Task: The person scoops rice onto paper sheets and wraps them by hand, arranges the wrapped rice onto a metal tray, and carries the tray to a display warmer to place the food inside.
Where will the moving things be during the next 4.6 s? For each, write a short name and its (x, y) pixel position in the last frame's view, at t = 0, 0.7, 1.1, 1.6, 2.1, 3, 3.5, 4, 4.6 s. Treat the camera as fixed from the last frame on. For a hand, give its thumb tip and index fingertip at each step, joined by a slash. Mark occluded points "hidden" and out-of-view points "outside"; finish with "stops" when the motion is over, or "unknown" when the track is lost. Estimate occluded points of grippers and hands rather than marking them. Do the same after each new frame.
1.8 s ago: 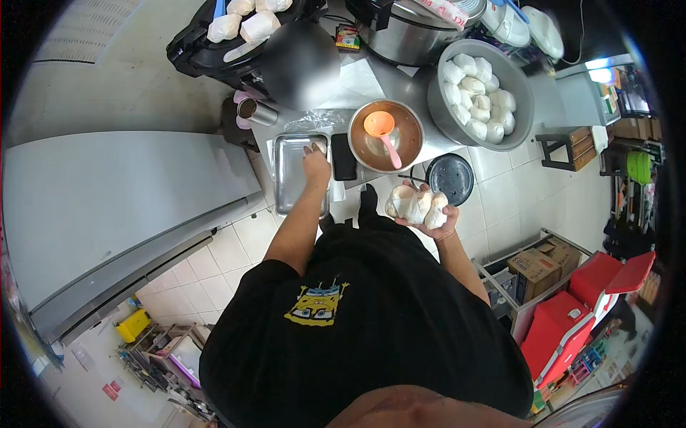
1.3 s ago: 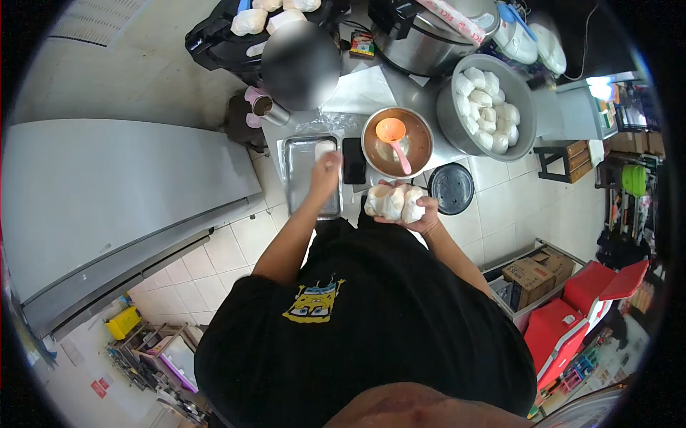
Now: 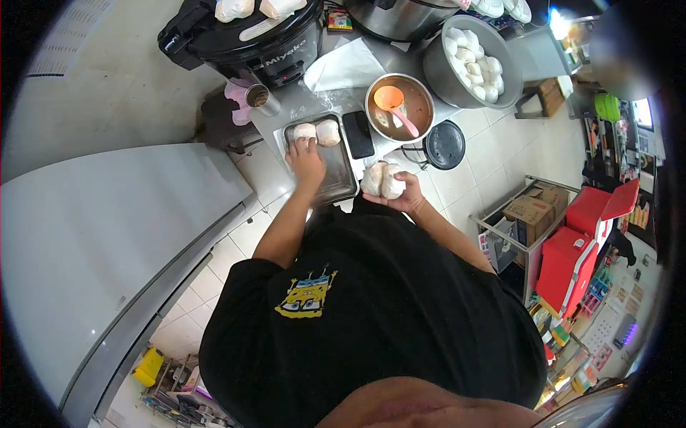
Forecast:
paper-wrapped rice portion: (374, 180) (308, 164) (308, 158) (308, 161) (308, 161) (308, 161) (308, 161) (308, 161) hidden
paper-wrapped rice portion: (393, 182) (336, 164) (330, 159) (329, 160) (329, 160) (329, 160) (329, 160) hidden hidden
paper-wrapped rice portion: (234, 9) (234, 9) (234, 9) (236, 5) (243, 23) (314, 184) (318, 188) stops
paper-wrapped rice portion: (281, 6) (281, 6) (281, 6) (277, 3) (290, 54) (341, 184) stops
paper-wrapped rice portion: outside outside outside outside outside outside outside (322, 166) (330, 177)
paper-wrapped rice portion: outside outside outside outside outside outside outside (285, 63) (315, 141)
left hand: (317, 150)/(313, 134) (313, 164)/(301, 153) (307, 160)/(302, 150) (245, 22)/outside (251, 35)/(238, 12) (317, 181)/(313, 176) outside outside (327, 138)/(310, 124)
right hand: (396, 173)/(377, 160) (328, 161)/(337, 150) (332, 157)/(332, 145) (267, 27)/outside (291, 73)/(280, 58) (329, 165)/(326, 151) outside (328, 179)/(316, 171) (352, 177)/(360, 169)

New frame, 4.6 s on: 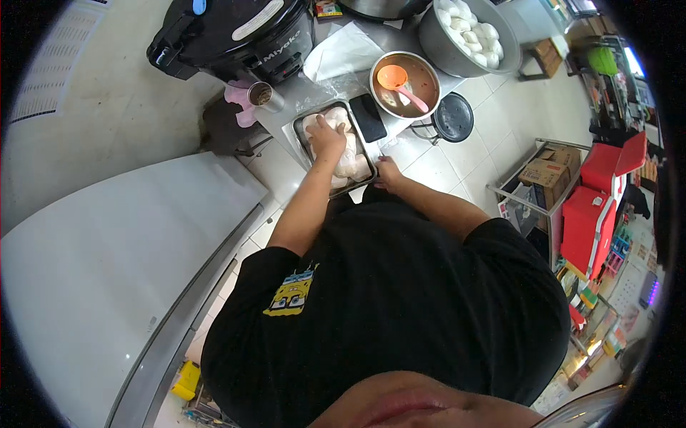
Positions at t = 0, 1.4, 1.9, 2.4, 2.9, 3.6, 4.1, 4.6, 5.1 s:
rectangular metal tray: (336, 149) (543, 227) (566, 280) (555, 323) (559, 339) (548, 351) (552, 344) (555, 338) (560, 337)
paper-wrapped rice portion: (337, 117) (572, 225) (576, 291) (556, 338) (559, 351) (549, 360) (555, 348) (559, 342) (562, 342)
paper-wrapped rice portion: (311, 125) hidden (587, 279) (567, 329) (569, 343) (556, 352) (561, 343) (564, 336) (568, 339)
paper-wrapped rice portion: hidden (561, 248) (581, 285) (566, 325) (567, 340) (555, 350) (558, 346) (561, 340) (565, 341)
paper-wrapped rice portion: hidden (563, 266) (572, 299) (557, 335) (559, 348) (548, 357) (553, 351) (557, 345) (561, 345)
paper-wrapped rice portion: (339, 180) (531, 260) (563, 279) (557, 312) (559, 330) (548, 343) (550, 344) (553, 339) (561, 337)
paper-wrapped rice portion: (360, 168) (536, 267) (557, 298) (550, 327) (554, 342) (545, 354) (546, 351) (550, 347) (557, 343)
paper-wrapped rice portion: (346, 164) (546, 251) (564, 284) (553, 321) (555, 339) (546, 351) (551, 346) (554, 341) (560, 339)
paper-wrapped rice portion: (325, 131) (560, 199) (573, 270) (556, 323) (558, 341) (548, 351) (555, 339) (559, 333) (564, 333)
sliding glass warmer door: hidden hidden hidden (577, 351) (577, 351) (576, 356) (573, 352) (565, 357) (565, 357)
left hand: (337, 126)/(318, 114) (556, 206)/(558, 197) (588, 267)/(582, 275) (572, 317)/(566, 321) (575, 334)/(570, 337) (569, 355)/(575, 347) (569, 354)/(570, 351) (561, 343)/(560, 343) (557, 341)/(556, 338)
right hand: (368, 162)/(374, 152) (538, 296)/(550, 275) (552, 306)/(555, 298) (547, 332)/(545, 332) (549, 346)/(547, 346) (543, 358)/(542, 357) (544, 356)/(546, 350) (549, 352)/(550, 346) (554, 347)/(556, 343)

